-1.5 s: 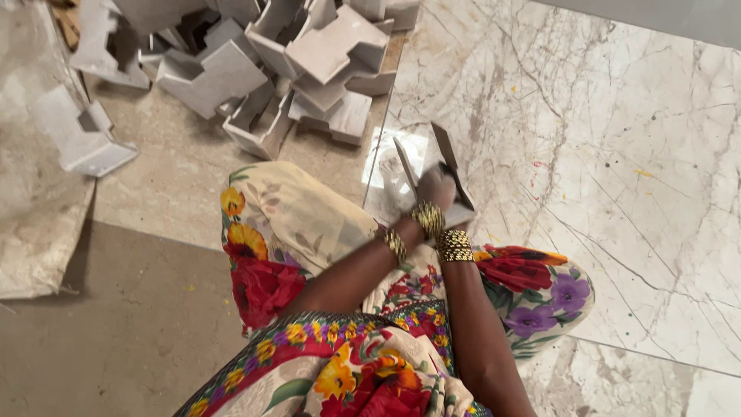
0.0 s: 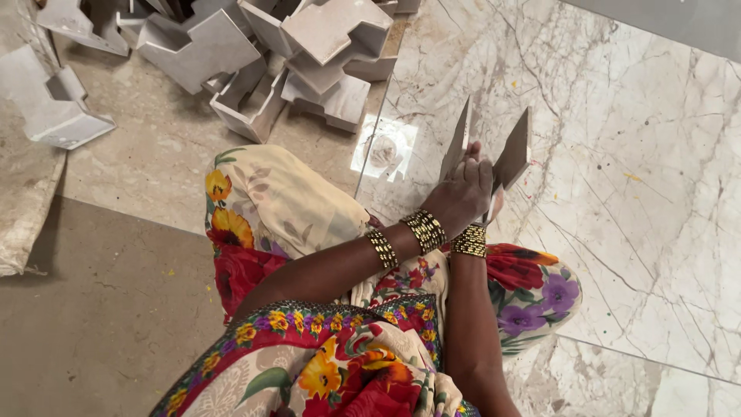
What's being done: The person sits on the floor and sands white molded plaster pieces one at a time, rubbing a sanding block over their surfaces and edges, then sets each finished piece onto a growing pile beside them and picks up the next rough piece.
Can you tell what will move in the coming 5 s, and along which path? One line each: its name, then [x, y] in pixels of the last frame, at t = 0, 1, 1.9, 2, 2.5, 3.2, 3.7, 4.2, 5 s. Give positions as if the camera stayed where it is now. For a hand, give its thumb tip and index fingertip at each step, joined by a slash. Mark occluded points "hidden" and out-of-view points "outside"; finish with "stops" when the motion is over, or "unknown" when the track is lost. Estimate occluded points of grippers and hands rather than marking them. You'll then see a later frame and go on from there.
white U-shaped notched piece: [489, 156] [454, 148] [448, 152] [447, 153] [451, 142] [451, 152] [454, 154] [446, 149] [468, 150]
left hand: [483, 185]/[482, 158] [454, 182]/[448, 178] [443, 184]/[447, 177] [439, 192]/[437, 189] [438, 186]/[440, 183] [416, 171]/[419, 162] [412, 161]/[411, 160] [418, 143]/[428, 125] [421, 172]/[439, 162]
right hand: [501, 175]/[481, 154] [499, 167]/[482, 154] [492, 163]/[474, 154] [493, 164]/[474, 159] [492, 159]/[470, 146] [492, 162]/[476, 144] [457, 173]/[478, 157] [444, 178]/[465, 159] [465, 176]/[462, 158]

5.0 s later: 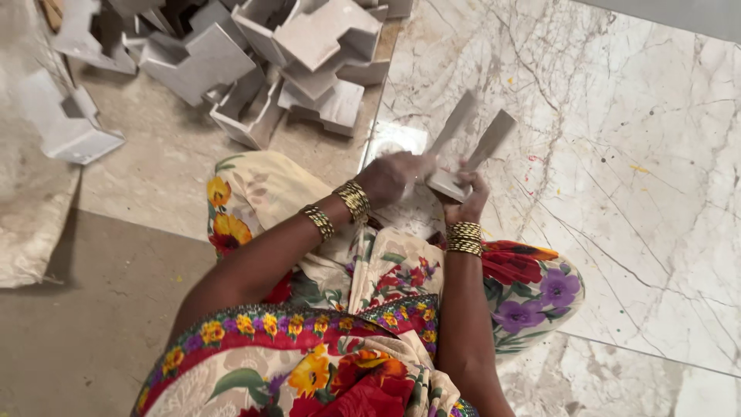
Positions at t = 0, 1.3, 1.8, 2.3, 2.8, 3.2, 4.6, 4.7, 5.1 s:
white U-shaped notched piece: [465, 148] [478, 140] [495, 142] [487, 143] [494, 151] [503, 161] [478, 140] [475, 135] [470, 132]
left hand: [416, 172]/[434, 161] [464, 160]/[469, 114] [425, 171]/[445, 145] [439, 122]/[440, 91] [464, 178]/[472, 142] [453, 199]/[473, 180] [461, 182]/[469, 166] [458, 178]/[467, 163] [451, 159]/[472, 141]
right hand: [463, 175]/[461, 156] [461, 183]/[447, 166] [479, 178]/[462, 156] [474, 152]/[446, 137] [472, 163]/[442, 154] [480, 160]/[460, 147] [440, 170]/[439, 158] [439, 171]/[438, 159] [430, 177]/[432, 164]

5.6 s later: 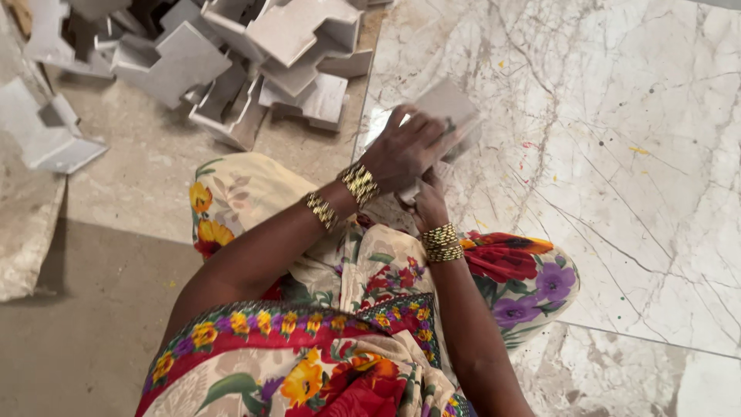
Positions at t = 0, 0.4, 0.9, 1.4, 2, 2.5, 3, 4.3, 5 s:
white U-shaped notched piece: [446, 118] [454, 128] [448, 175] [467, 165] [457, 169] [467, 160] [472, 157] [485, 154] [458, 161]
dark sanding pad: [446, 125] [430, 139] hidden hidden hidden hidden hidden [391, 135] [406, 115]
left hand: [439, 157]/[455, 132] [426, 167]/[441, 150] [440, 143]/[455, 129] [422, 146]/[448, 123] [460, 118]/[482, 98] [445, 100]/[469, 81] [432, 104]/[453, 87] [386, 143]/[398, 130] [426, 129]/[423, 119]
right hand: [412, 176]/[415, 159] [426, 165]/[421, 158] [428, 163]/[418, 151] [424, 170]/[416, 163] [418, 180]/[410, 171] [423, 168]/[412, 164] [429, 165]/[417, 163] [443, 153]/[438, 147] [415, 171]/[407, 165]

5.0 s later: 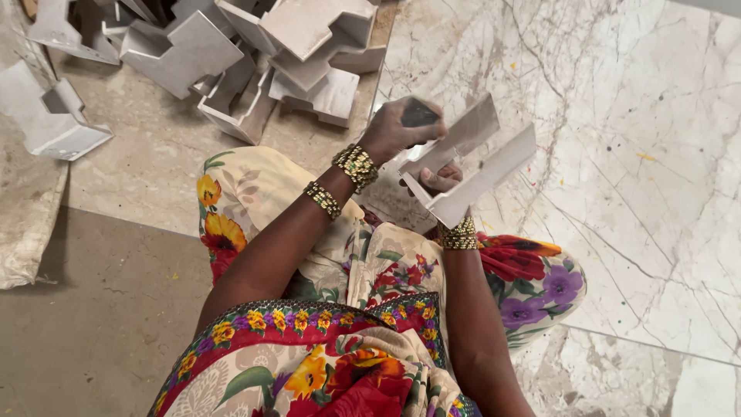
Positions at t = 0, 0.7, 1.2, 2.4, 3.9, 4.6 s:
white U-shaped notched piece: [469, 162] [464, 169] [479, 165] [439, 141] [422, 137] [393, 97]
dark sanding pad: [419, 114] [424, 96] [398, 118] [349, 125] [480, 189] [382, 215]
left hand: [439, 129]/[436, 118] [451, 105]/[451, 97] [414, 104]/[422, 106] [349, 109]/[354, 107] [406, 146]/[414, 144] [388, 136]/[390, 121]
right hand: [425, 170]/[417, 164] [423, 190]/[418, 181] [442, 179]/[433, 172] [462, 155]/[463, 139] [490, 192]/[495, 178] [396, 201]/[400, 199]

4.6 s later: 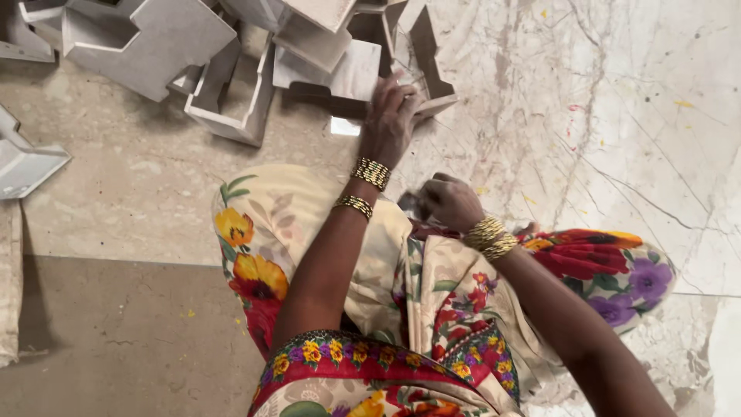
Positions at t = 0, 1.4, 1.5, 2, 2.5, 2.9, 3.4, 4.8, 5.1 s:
white U-shaped notched piece: [417, 67] [468, 62] [468, 62] [468, 62] [468, 62] [468, 62] [464, 48] [495, 14] [495, 21]
dark sanding pad: [413, 205] [514, 147] [504, 195] [459, 201] [362, 186] [450, 164] [442, 183] hidden hidden
white U-shaped notched piece: [330, 72] [330, 72] [330, 72] [330, 72] [330, 72] [347, 67] stops
left hand: [414, 115]/[417, 97] [473, 155]/[475, 143] [488, 190]/[495, 185] [444, 206]/[438, 197] [330, 157]/[317, 151] [410, 139]/[404, 130] [475, 77]/[481, 58] [492, 61]/[492, 17] [480, 84]/[482, 43]
right hand: [427, 188]/[432, 185] [521, 149]/[527, 148] [523, 205]/[522, 192] [464, 185]/[464, 181] [363, 184]/[376, 181] [452, 166]/[464, 163] [450, 189]/[450, 178] [398, 129]/[401, 119] [455, 94]/[470, 84]

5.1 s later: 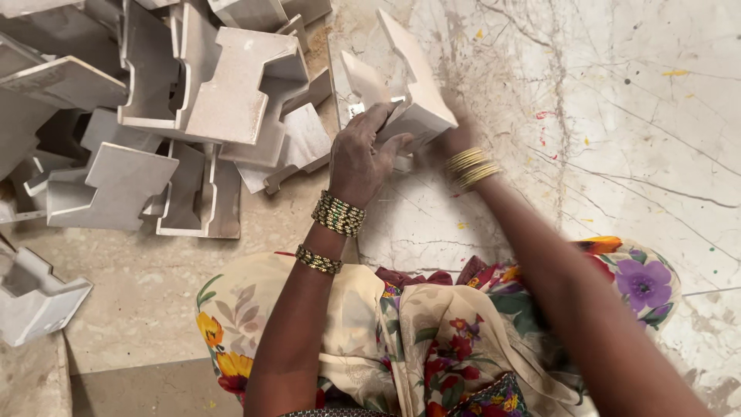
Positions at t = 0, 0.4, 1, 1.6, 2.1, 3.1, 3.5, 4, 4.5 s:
white U-shaped notched piece: [396, 83] [411, 150] [384, 152] [400, 147] [400, 155] [409, 146] [396, 168] [406, 162] [375, 180]
dark sanding pad: hidden [507, 187] [427, 181] [461, 154] [404, 142] [475, 184] [499, 157] [409, 201] [401, 201]
left hand: [408, 139]/[395, 103] [418, 190]/[418, 170] [388, 194]/[397, 183] [420, 192]/[403, 173] [413, 207]/[398, 181] [416, 195]/[399, 169] [421, 210]/[424, 193] [366, 166]/[380, 172] [352, 195]/[336, 160]
right hand: [418, 133]/[430, 119] [509, 187]/[525, 177] [435, 168]/[442, 168] [469, 161]/[463, 150] [410, 160]/[395, 138] [490, 186]/[485, 179] [501, 164]/[501, 158] [413, 196]/[415, 192] [394, 217]/[392, 209]

